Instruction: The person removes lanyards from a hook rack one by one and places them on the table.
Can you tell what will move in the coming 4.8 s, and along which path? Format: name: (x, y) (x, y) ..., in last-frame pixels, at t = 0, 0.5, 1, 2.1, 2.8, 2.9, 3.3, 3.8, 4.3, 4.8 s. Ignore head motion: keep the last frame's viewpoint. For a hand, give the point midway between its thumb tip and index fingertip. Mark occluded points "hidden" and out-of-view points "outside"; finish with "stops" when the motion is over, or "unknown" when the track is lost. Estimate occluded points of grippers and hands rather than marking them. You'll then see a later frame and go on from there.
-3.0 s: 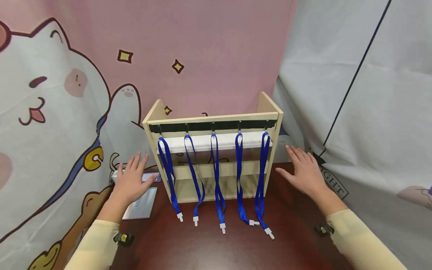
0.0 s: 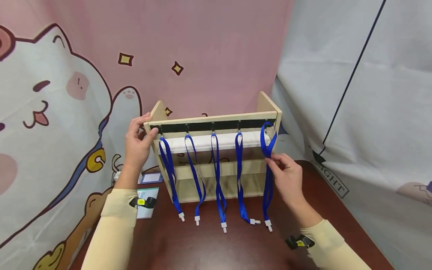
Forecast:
blue lanyard with white clip: (269, 169) (278, 149) (292, 145) (291, 136) (290, 145) (289, 148) (288, 154) (289, 162) (289, 168) (288, 170)
right hand: (273, 159) (285, 144) (300, 129) (296, 117) (294, 131) (293, 133) (292, 143) (293, 152) (293, 162) (292, 168)

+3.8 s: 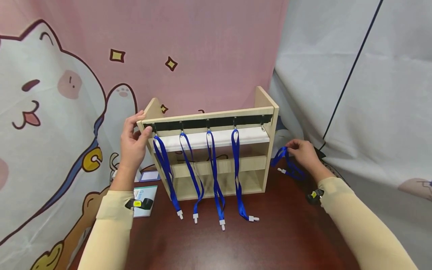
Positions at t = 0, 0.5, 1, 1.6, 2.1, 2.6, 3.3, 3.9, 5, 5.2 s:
blue lanyard with white clip: (286, 160) (286, 165) (285, 168) (284, 170) (286, 173) stops
right hand: (293, 148) (293, 158) (292, 164) (292, 163) (294, 155) (266, 162) (242, 165) (238, 164) (241, 162) (242, 158)

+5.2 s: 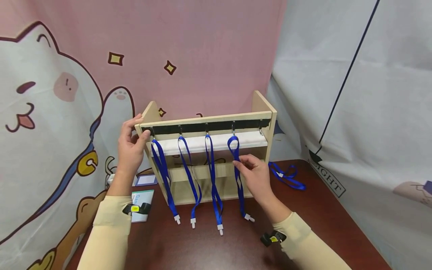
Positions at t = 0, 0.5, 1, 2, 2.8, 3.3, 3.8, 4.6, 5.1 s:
blue lanyard with white clip: (238, 173) (239, 172) (256, 169) (297, 167) (315, 163) (306, 169) (299, 177) (300, 188) (299, 196)
right hand: (240, 162) (246, 154) (263, 146) (308, 142) (327, 140) (315, 149) (307, 156) (309, 171) (305, 179)

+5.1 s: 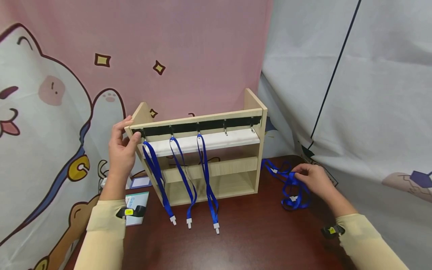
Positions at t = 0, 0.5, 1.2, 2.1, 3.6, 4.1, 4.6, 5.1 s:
blue lanyard with white clip: (294, 191) (292, 196) (288, 198) (286, 199) (285, 204) stops
right hand: (299, 174) (295, 181) (290, 187) (288, 184) (217, 176) (208, 176) (204, 179) (204, 181)

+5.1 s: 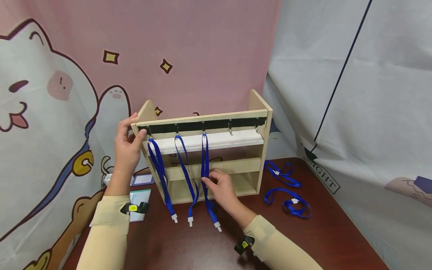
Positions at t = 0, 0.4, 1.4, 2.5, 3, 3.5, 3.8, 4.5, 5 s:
blue lanyard with white clip: (206, 182) (207, 181) (209, 166) (244, 170) (261, 175) (273, 179) (275, 186) (263, 202) (260, 220)
right hand: (207, 181) (209, 180) (211, 167) (248, 166) (266, 169) (282, 174) (283, 180) (269, 196) (265, 210)

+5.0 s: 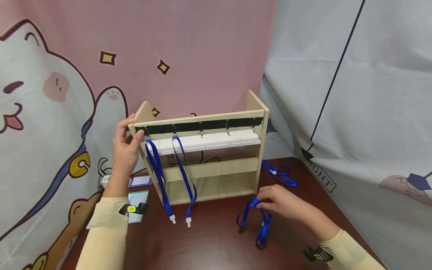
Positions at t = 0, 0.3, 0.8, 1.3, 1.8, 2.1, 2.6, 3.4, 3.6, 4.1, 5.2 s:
right hand: (263, 209) (267, 211) (271, 211) (270, 211) (270, 204) (270, 199) (263, 189) (212, 175) (200, 176) (187, 176) (186, 172)

